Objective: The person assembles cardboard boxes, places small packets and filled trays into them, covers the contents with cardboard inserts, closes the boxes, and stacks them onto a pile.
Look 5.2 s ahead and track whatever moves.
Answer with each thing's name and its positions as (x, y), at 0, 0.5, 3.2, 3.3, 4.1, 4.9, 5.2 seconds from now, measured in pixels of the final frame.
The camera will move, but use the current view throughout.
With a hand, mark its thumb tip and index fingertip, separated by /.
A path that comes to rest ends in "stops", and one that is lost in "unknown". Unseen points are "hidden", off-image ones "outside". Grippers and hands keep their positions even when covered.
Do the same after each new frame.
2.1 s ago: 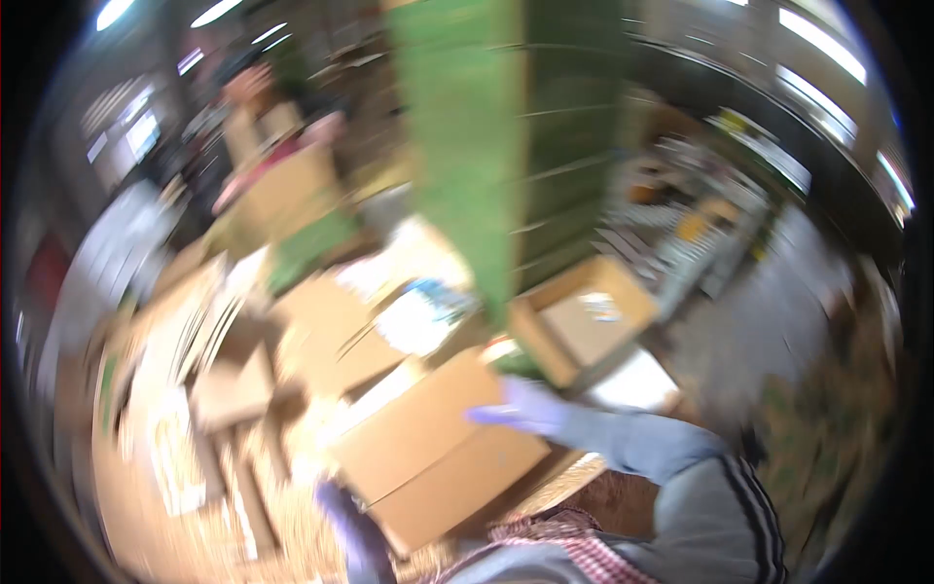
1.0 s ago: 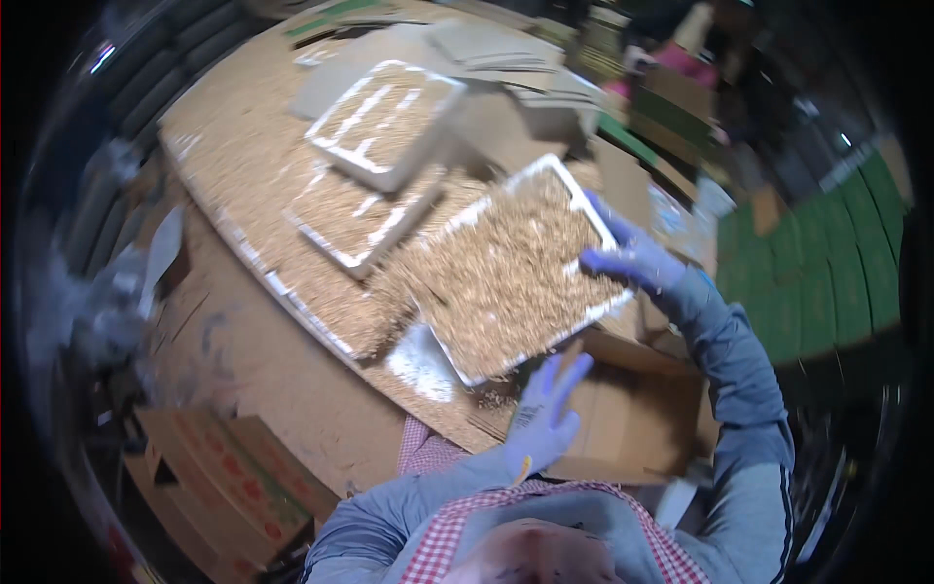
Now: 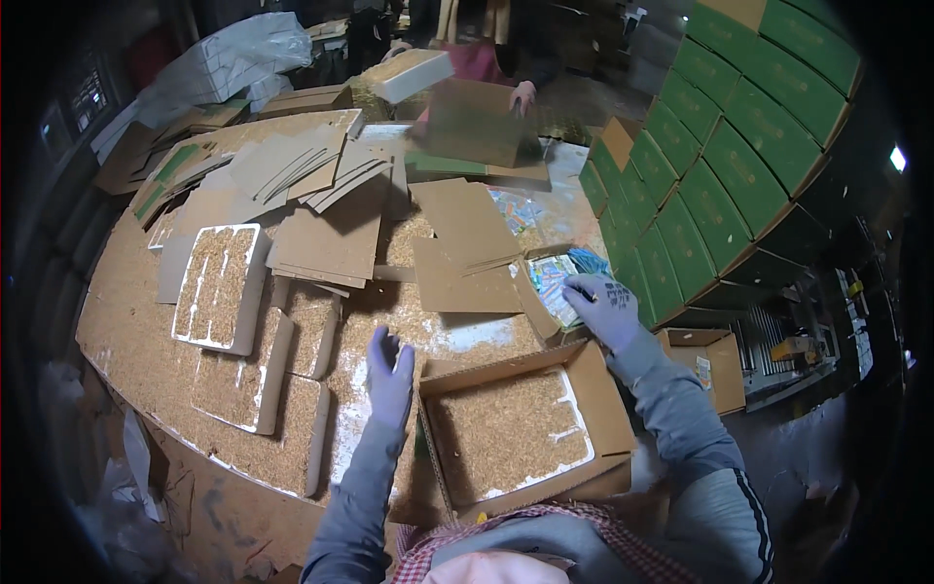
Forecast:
green and brown cardboard box: hidden hidden (474, 417) (483, 422) (447, 416) (406, 413) (418, 434)
cardboard insert sheet: (328, 237) (395, 235) (710, 362) stops
small colorful packet: (555, 285) (578, 277) (719, 392) stops
left hand: (407, 349)/(386, 329) (364, 310)/(363, 284) (339, 466)/(363, 411) (413, 509)/(437, 457) (362, 358)/(372, 343) (395, 414)/(379, 400) (372, 465)/(356, 409)
right hand: (568, 293)/(573, 284) (592, 296)/(583, 274) (396, 378)/(401, 320) (404, 353)/(425, 302) (420, 480)/(454, 396) (453, 512)/(462, 448) (436, 449)/(414, 426)

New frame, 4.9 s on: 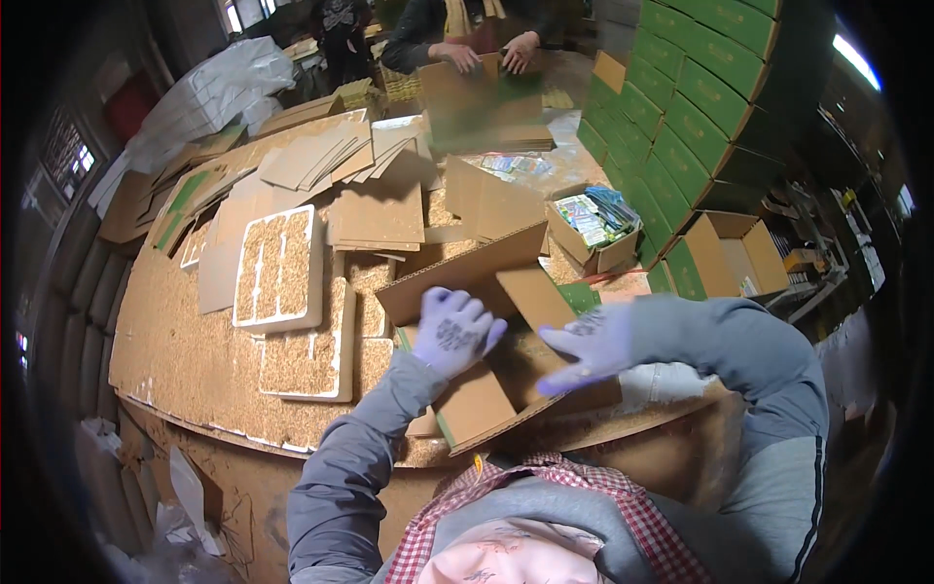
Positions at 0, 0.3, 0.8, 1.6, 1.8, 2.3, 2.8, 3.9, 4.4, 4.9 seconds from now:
green and brown cardboard box: (489, 339) (504, 355) (514, 331) (505, 375) (513, 355) (505, 373) (476, 375) (476, 375) (480, 351) (749, 222)
white foam tray filled with husks: (277, 269) (277, 269) (277, 269) (273, 280) (308, 256) (499, 370) (489, 368) hidden hidden hidden
cardboard insert sheet: (379, 207) (379, 207) (379, 207) (379, 207) (379, 207) (379, 207) (379, 207) (469, 345) (771, 235) (771, 235)
small colorful packet: hidden hidden hidden hidden hidden hidden (588, 204) (529, 245) (772, 262) (772, 262)
left hand: (489, 328)/(472, 318) (479, 373)/(455, 326) (415, 340)/(381, 303) (462, 352)/(421, 331) (432, 370)/(395, 349) (392, 348)/(387, 334) (385, 290)/(370, 275) (444, 428)/(459, 413) (403, 401)/(403, 384) (701, 250)/(699, 257)
right hand: (565, 391)/(555, 342) (532, 347)/(516, 322) (595, 338)/(589, 311) (296, 263)/(312, 239) (356, 233)/(350, 227) (485, 334)/(466, 314) (587, 205)/(592, 186) (546, 259)/(529, 227) (580, 322)/(573, 305) (786, 281)/(787, 265)

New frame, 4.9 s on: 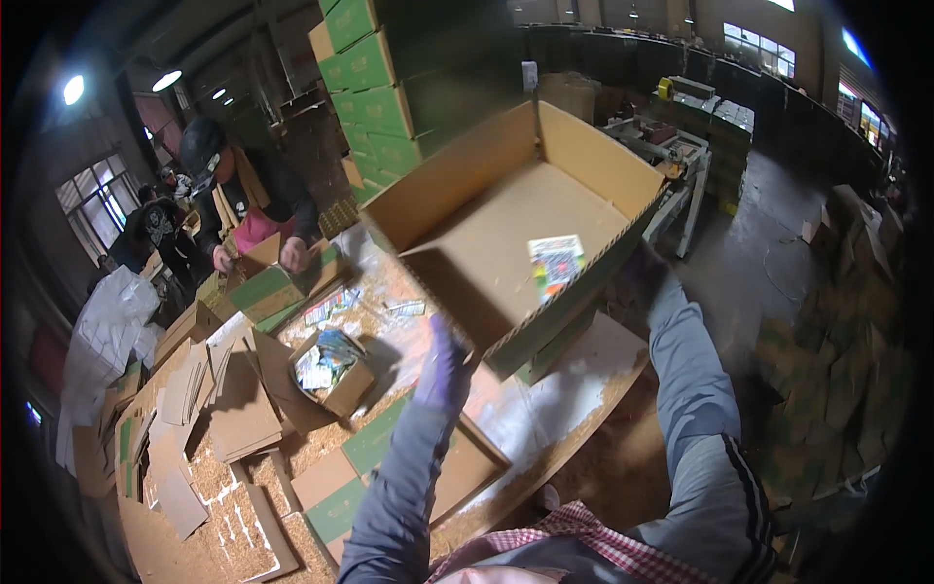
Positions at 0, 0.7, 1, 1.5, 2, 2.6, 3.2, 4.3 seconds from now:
green and brown cardboard box: (514, 234) (532, 255) stops
green and brown cardboard box: (387, 474) (387, 474) (392, 482) (327, 484) (314, 489) (350, 496) (323, 517) (340, 497)
white foam tray filled with husks: (241, 533) (241, 533) (241, 533) (241, 533) (241, 533) (241, 533) (265, 556) (335, 504)
left hand: (443, 325)/(471, 316) (490, 361)/(462, 340) (314, 517)/(289, 502) (428, 542)/(402, 504) (264, 454)/(243, 439) (297, 518)/(262, 504) (322, 516)/(297, 506) (268, 500)/(259, 496)
right hand: (614, 238)/(608, 221) (640, 263)/(637, 250) (430, 543)/(409, 528) (292, 446)/(302, 422) (344, 501)/(354, 476) (414, 421)/(401, 404) (267, 519)/(273, 495) (302, 390)/(303, 387)

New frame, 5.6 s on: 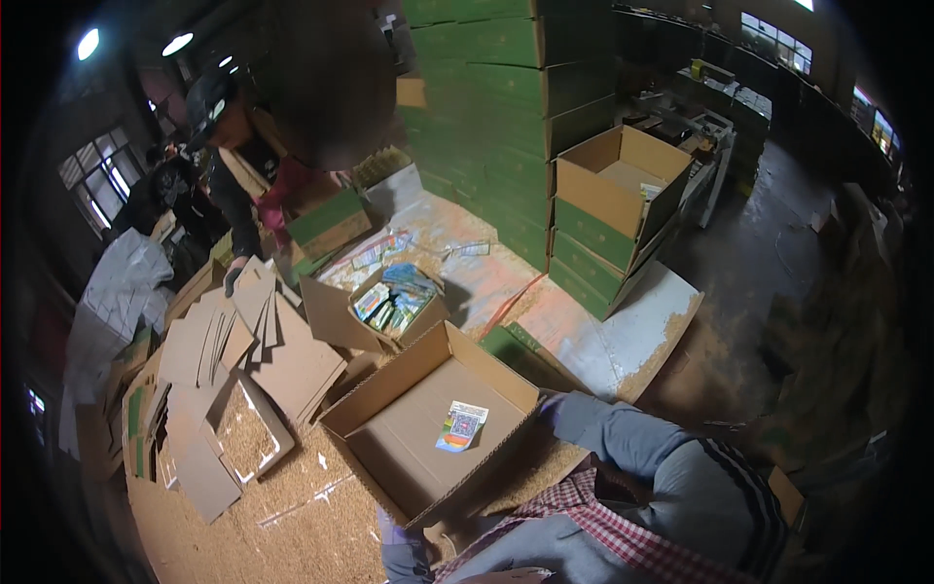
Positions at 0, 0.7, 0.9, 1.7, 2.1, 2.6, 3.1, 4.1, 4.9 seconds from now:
green and brown cardboard box: (430, 423) (632, 151) (622, 158) stops
green and brown cardboard box: (518, 358) (518, 358) (518, 358) (482, 420) (480, 407) (467, 438) (439, 459) (446, 439) (460, 441)
white foam tray filled with husks: hidden hidden hidden hidden hidden hidden (340, 414) (316, 393) (466, 450)
left hand: (390, 489)/(408, 479) (632, 214)/(617, 202) (591, 260)/(564, 235) (516, 502)/(490, 454) (423, 428)/(415, 426) (404, 490)/(380, 466) (409, 472)/(370, 464) (416, 448)/(375, 440) (378, 462)/(369, 455)
right hand: (556, 417)/(544, 412) (696, 175)/(691, 164) (699, 188)/(695, 179) (404, 419)/(387, 389) (465, 377)/(462, 345) (489, 394)/(477, 383) (407, 351)/(392, 335) (348, 362)/(326, 354) (445, 424)/(418, 415)

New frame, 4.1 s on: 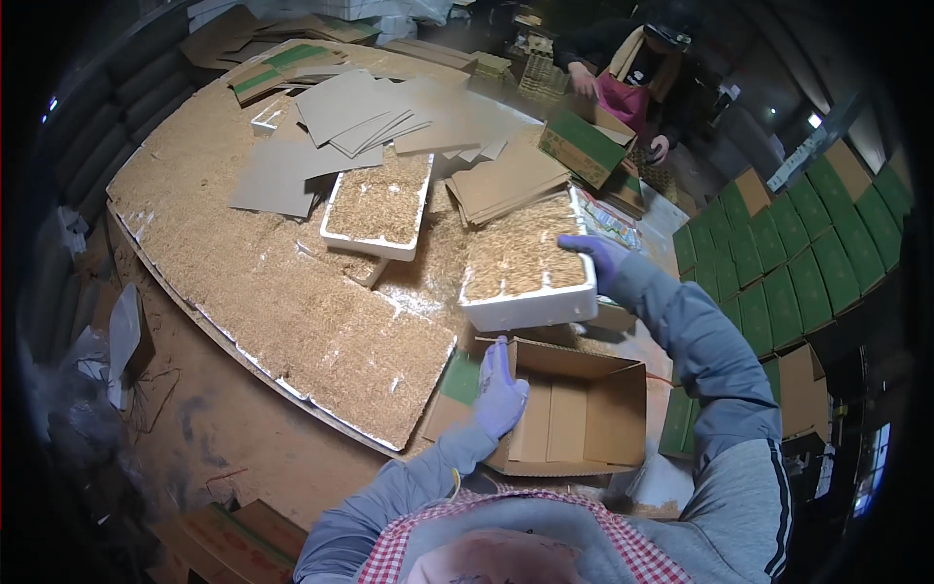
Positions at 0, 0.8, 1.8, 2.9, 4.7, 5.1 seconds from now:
green and brown cardboard box: (566, 409) (559, 418) (550, 407) (550, 407) (686, 378) (850, 382)
white foam tray filled with husks: (528, 263) (546, 425) (544, 413) (544, 413) hidden hidden
cardboard insert sheet: (504, 178) (504, 178) (555, 238) (535, 289) (658, 383) hidden
small colorful packet: hidden hidden (640, 338) (551, 280) (659, 406) hidden
left hand: (521, 381)/(498, 337) (490, 357)/(475, 338) (479, 282)/(492, 269) (443, 250)/(450, 230) (580, 378)/(592, 376) (847, 359)/(833, 372)
right hand: (566, 275)/(557, 248) (560, 393)/(543, 362) (631, 347)/(628, 346) (554, 284)/(552, 271) (712, 473)/(713, 457) (843, 438)/(850, 432)

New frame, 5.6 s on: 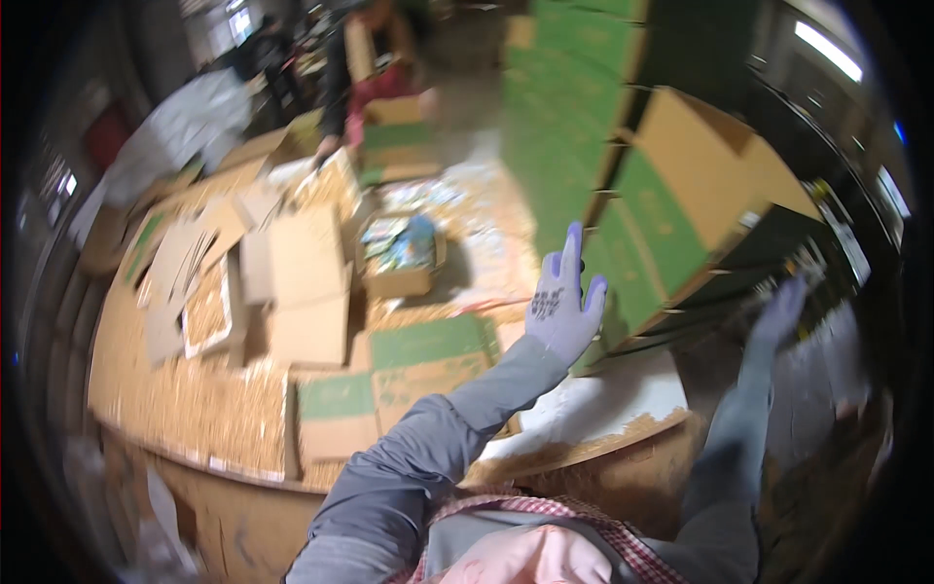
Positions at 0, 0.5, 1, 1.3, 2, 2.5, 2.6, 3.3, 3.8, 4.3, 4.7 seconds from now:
green and brown cardboard box: (401, 387) (344, 396) (309, 360) (260, 370) (334, 391) (309, 394) (314, 394) (301, 432) (310, 374) (304, 358) (304, 358)
white foam tray filled with husks: (247, 416) (247, 416) (247, 416) (247, 416) (247, 416) (282, 424) (258, 422) (316, 345) (376, 404) stops
cardboard insert sheet: (309, 324) (309, 324) (309, 324) (309, 324) (309, 324) (309, 324) (309, 324) (309, 324) (309, 324) (376, 299) (331, 340)
small colorful packet: hidden hidden hidden hidden hidden hidden hidden hidden (344, 228) (387, 221) (423, 223)
left hand: (597, 289)/(568, 237) (283, 411)/(274, 390) (399, 462)/(399, 436) (334, 355)/(327, 338) (303, 397)/(277, 363) (341, 391)/(315, 365) (342, 391)/(315, 365) (293, 365)/(295, 358) (286, 392)/(279, 377) (344, 288)/(343, 256) (306, 400)/(316, 377)
right hand: (784, 295)/(794, 281) (405, 462)/(374, 439) (405, 302)/(419, 278) (369, 438)/(390, 409) (476, 358)/(470, 339) (284, 391)/(285, 359) (269, 394)/(264, 360) (334, 319)/(362, 258) (341, 299)/(347, 297) (403, 231)/(409, 227) (427, 222)/(433, 213)

